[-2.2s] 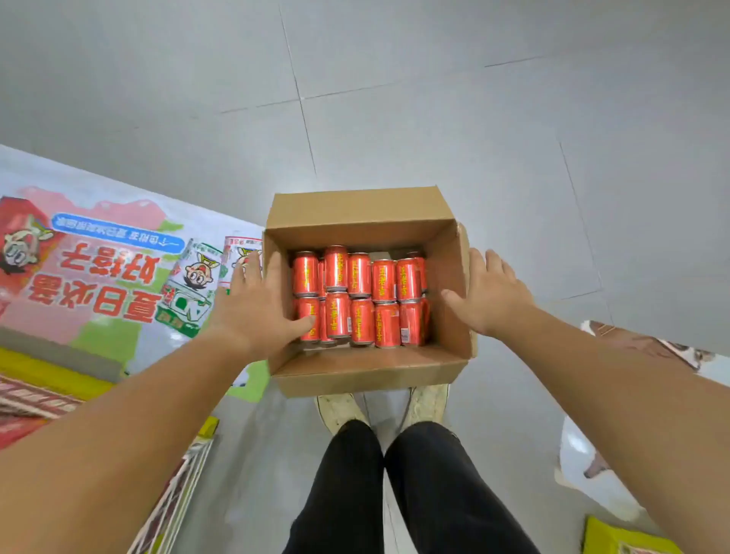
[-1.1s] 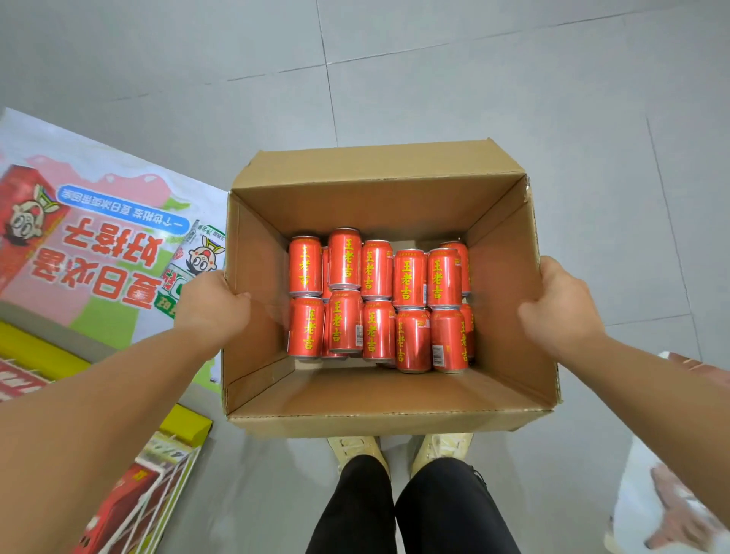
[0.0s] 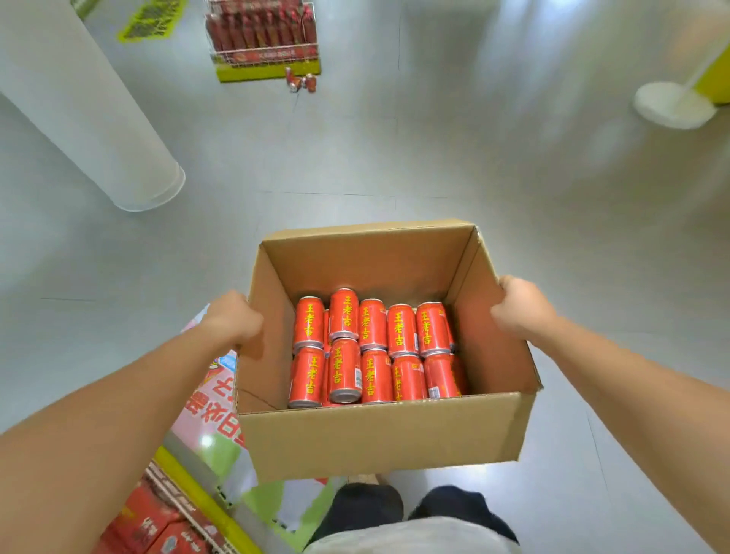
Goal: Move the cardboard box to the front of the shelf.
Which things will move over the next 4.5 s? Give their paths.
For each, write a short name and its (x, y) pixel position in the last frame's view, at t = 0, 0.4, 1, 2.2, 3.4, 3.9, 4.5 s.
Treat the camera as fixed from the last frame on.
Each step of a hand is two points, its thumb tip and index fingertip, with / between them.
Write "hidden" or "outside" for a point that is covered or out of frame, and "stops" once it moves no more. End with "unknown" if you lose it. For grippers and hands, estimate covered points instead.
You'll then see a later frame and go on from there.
open cardboard box: (382, 348) (328, 231) (279, 104) outside (231, 53) (238, 72) (239, 73)
left hand: (251, 324)/(248, 328) (209, 215)/(208, 214) (190, 93)/(188, 95) outside (199, 44)/(197, 45) (207, 63)/(206, 64) (213, 49)/(209, 48)
right hand: (502, 309)/(491, 300) (419, 185)/(410, 182) (341, 60)/(334, 64) outside (254, 42)/(254, 39) (259, 61)/(260, 59) (243, 45)/(249, 44)

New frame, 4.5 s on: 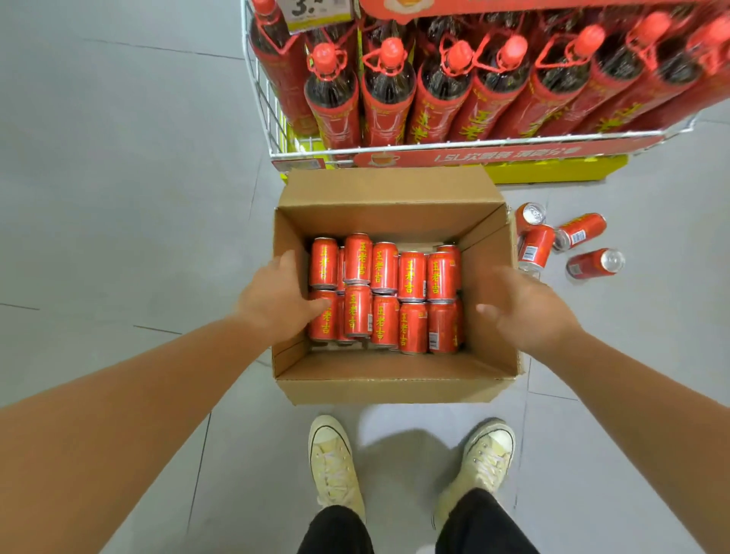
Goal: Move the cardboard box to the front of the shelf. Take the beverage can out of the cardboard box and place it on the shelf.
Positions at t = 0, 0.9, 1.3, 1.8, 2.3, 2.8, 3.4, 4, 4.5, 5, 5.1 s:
red beverage can: (357, 259) (358, 255) (358, 256) (351, 214) hidden hidden hidden hidden hidden hidden hidden
red beverage can: (441, 276) (441, 278) (441, 273) (462, 225) hidden hidden hidden hidden hidden hidden hidden
left hand: (330, 299)/(300, 260) (373, 267)/(346, 247) (376, 265)/(352, 255) (380, 232)/(353, 212) unknown
right hand: (480, 304)/(495, 267) (429, 288)/(450, 275) (425, 281)/(444, 269) (445, 239)/(459, 222) unknown

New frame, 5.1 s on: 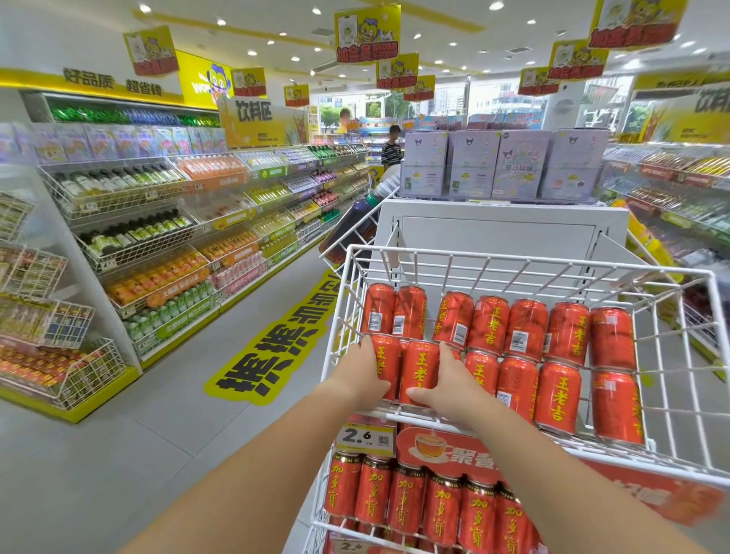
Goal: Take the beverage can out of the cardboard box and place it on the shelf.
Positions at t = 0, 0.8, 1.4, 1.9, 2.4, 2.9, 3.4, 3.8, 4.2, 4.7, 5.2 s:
red beverage can: outside outside outside outside outside outside outside outside outside outside (295, 529)
left hand: (390, 383)/(380, 352) outside/(320, 453) outside outside outside outside outside outside outside outside (313, 551)/(295, 538)
right hand: (404, 388)/(442, 337) (352, 542)/(401, 463) outside outside outside outside outside outside outside outside outside

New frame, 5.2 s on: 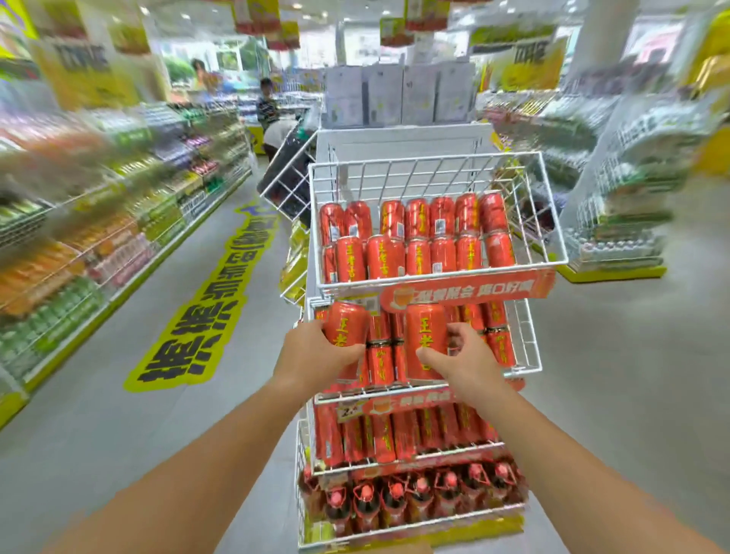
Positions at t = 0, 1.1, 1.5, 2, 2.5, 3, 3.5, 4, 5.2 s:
red beverage can: (347, 339) (418, 245) (416, 251) (415, 254) stops
red beverage can: (427, 344) (447, 247) (444, 253) (441, 254) (436, 257) (435, 259) (439, 252) stops
left hand: (362, 347)/(346, 348) (430, 246)/(418, 249) (432, 248)/(410, 243) (428, 253)/(398, 233) (425, 254)/(396, 229) (423, 255)/(394, 242) (423, 259)/(397, 244) (397, 325)/(378, 285) outside
right hand: (415, 350)/(436, 329) (445, 250)/(448, 248) (440, 255)/(444, 251) (438, 255)/(440, 242) (436, 258)/(438, 248) (435, 257)/(444, 243) (438, 251)/(447, 230) (420, 314)/(433, 283) outside

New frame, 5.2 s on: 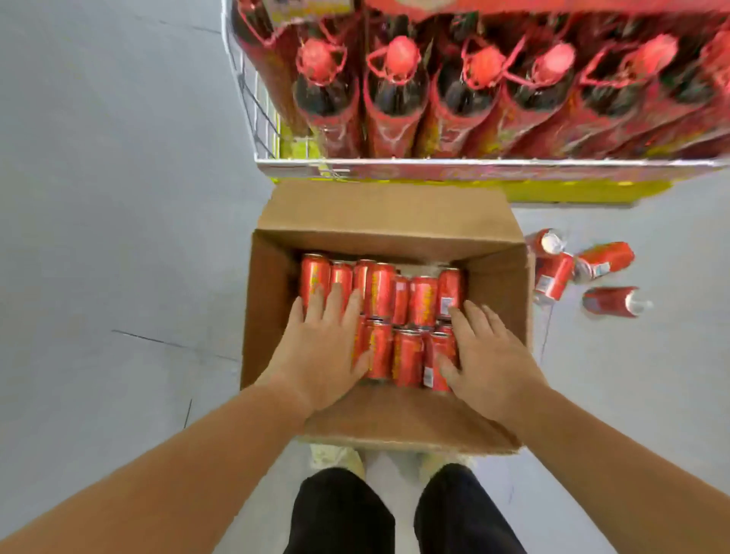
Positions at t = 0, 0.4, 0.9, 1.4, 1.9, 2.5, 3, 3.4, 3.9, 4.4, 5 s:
red beverage can: (380, 350) (380, 350) (378, 347) (374, 351) (368, 330) hidden hidden hidden hidden hidden hidden
red beverage can: (439, 360) (439, 360) (439, 360) (437, 355) (460, 331) hidden hidden hidden hidden hidden hidden
left hand: (374, 343)/(356, 282) (379, 360)/(354, 319) (386, 355)/(368, 340) (385, 358)/(360, 345) (388, 338)/(350, 308) unknown
right hand: (431, 342)/(450, 299) (427, 358)/(448, 327) (422, 362)/(439, 356) (424, 363)/(445, 353) (437, 344)/(472, 321) unknown

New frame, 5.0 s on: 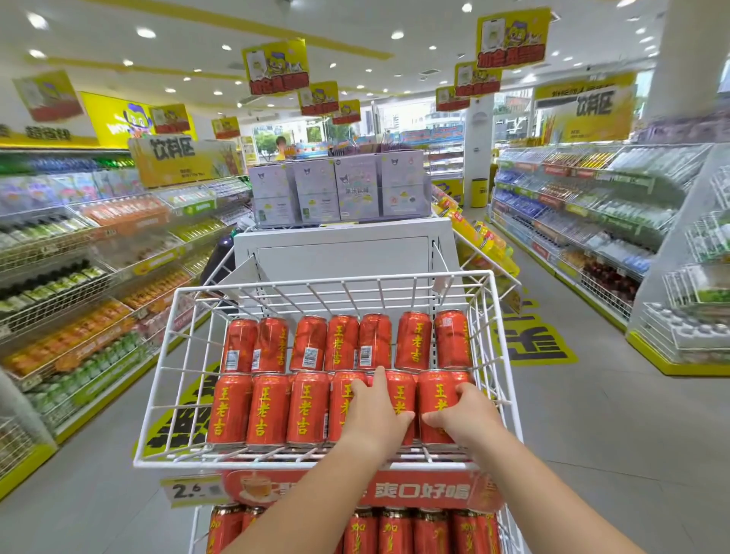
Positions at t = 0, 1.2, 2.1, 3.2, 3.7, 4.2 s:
red beverage can: (398, 406) (387, 406) (331, 432) hidden hidden hidden
red beverage can: (439, 406) (433, 407) (373, 439) hidden hidden hidden
left hand: (411, 407)/(378, 360) (393, 413)/(364, 376) (260, 520)/(253, 424) outside outside outside
right hand: (420, 416)/(443, 395) (423, 413)/(446, 403) (292, 501)/(343, 426) outside outside outside

